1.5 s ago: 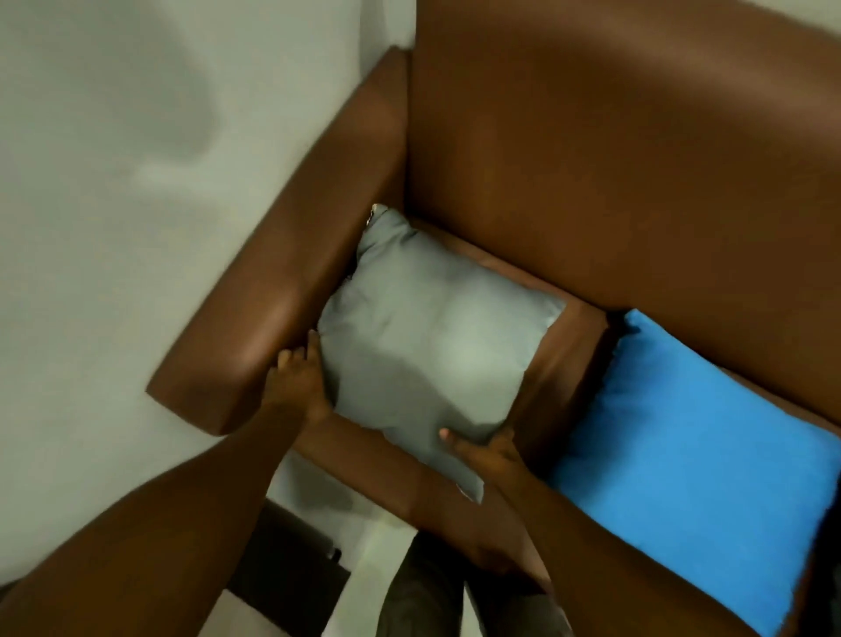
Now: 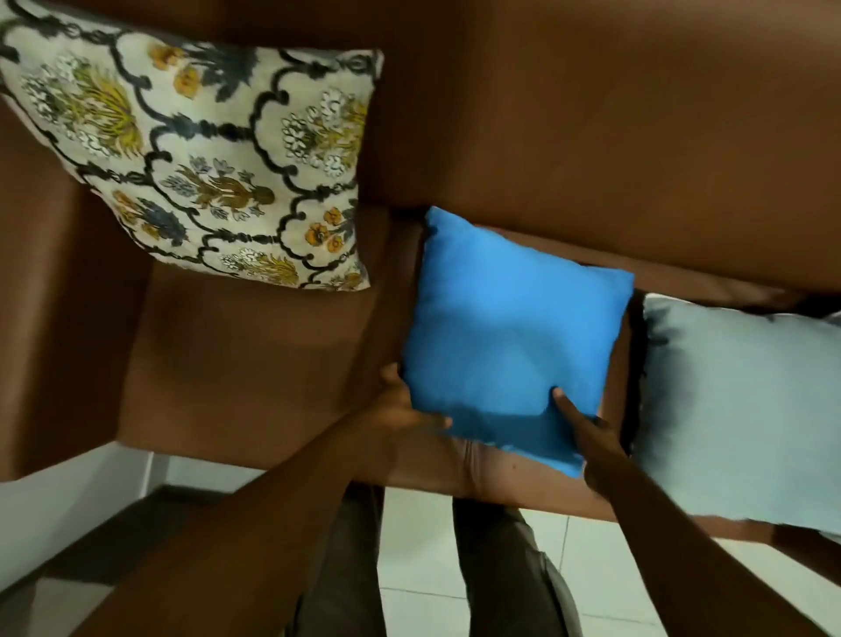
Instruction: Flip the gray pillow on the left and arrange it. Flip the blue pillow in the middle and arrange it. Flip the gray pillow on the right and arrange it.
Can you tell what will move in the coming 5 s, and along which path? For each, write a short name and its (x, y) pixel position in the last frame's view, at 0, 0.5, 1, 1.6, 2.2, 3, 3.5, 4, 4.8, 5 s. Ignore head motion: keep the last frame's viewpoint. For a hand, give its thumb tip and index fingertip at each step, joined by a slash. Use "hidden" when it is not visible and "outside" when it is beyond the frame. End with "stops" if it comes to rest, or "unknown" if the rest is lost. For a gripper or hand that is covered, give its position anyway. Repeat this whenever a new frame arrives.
blue patterned pillow: (513, 339) (599, 248) (533, 231) (485, 215) stops
gray and cream floral pillow: (742, 414) (742, 414) (742, 414) (703, 408) (725, 392) (695, 274) (692, 265) (770, 233) (787, 268) (787, 268)
left hand: (442, 421)/(426, 373) (517, 299)/(483, 232) (495, 257)/(444, 189) (587, 367)/(532, 342) (785, 445)/(755, 408) (791, 338)/(714, 271) outside outside (826, 281)/outside (606, 262)/(572, 171)
right hand: (549, 398)/(552, 401) (820, 229)/(702, 234) (597, 253)/(614, 228) (821, 480)/(839, 486) outside outside (805, 363)/(814, 346) (738, 357)/(732, 368) (664, 371)/(679, 359) (596, 330)/(611, 304)

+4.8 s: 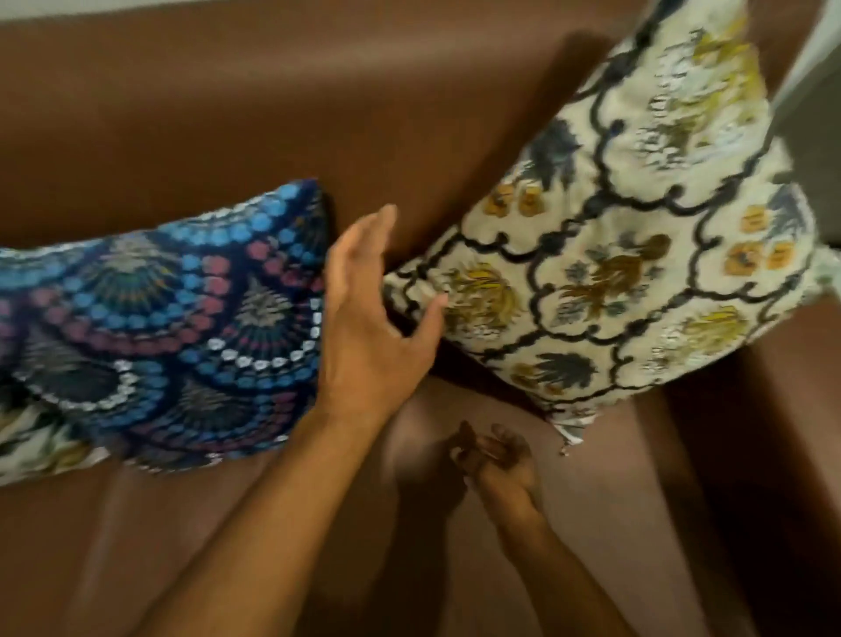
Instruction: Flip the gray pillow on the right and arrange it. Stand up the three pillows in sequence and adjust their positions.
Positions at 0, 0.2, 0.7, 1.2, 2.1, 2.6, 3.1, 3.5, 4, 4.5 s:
gray and cream floral pillow: (37, 444) (37, 444) (37, 444) (37, 444) outside outside outside outside outside outside
blue patterned pillow: (171, 335) (209, 336) (267, 314) (275, 300) (304, 333) (304, 333) (304, 333) (304, 333) (296, 292) (248, 297)
left hand: (439, 294)/(386, 211) (186, 356)/(29, 276) outside (138, 248)/(64, 204) outside outside outside outside (95, 396)/outside (125, 373)/outside
right hand: (457, 452)/(477, 429) (337, 429)/(375, 388) (173, 476)/(279, 411) (214, 408)/(245, 436) outside/(57, 451) outside outside outside (192, 437)/(266, 422) (276, 412)/(330, 377)

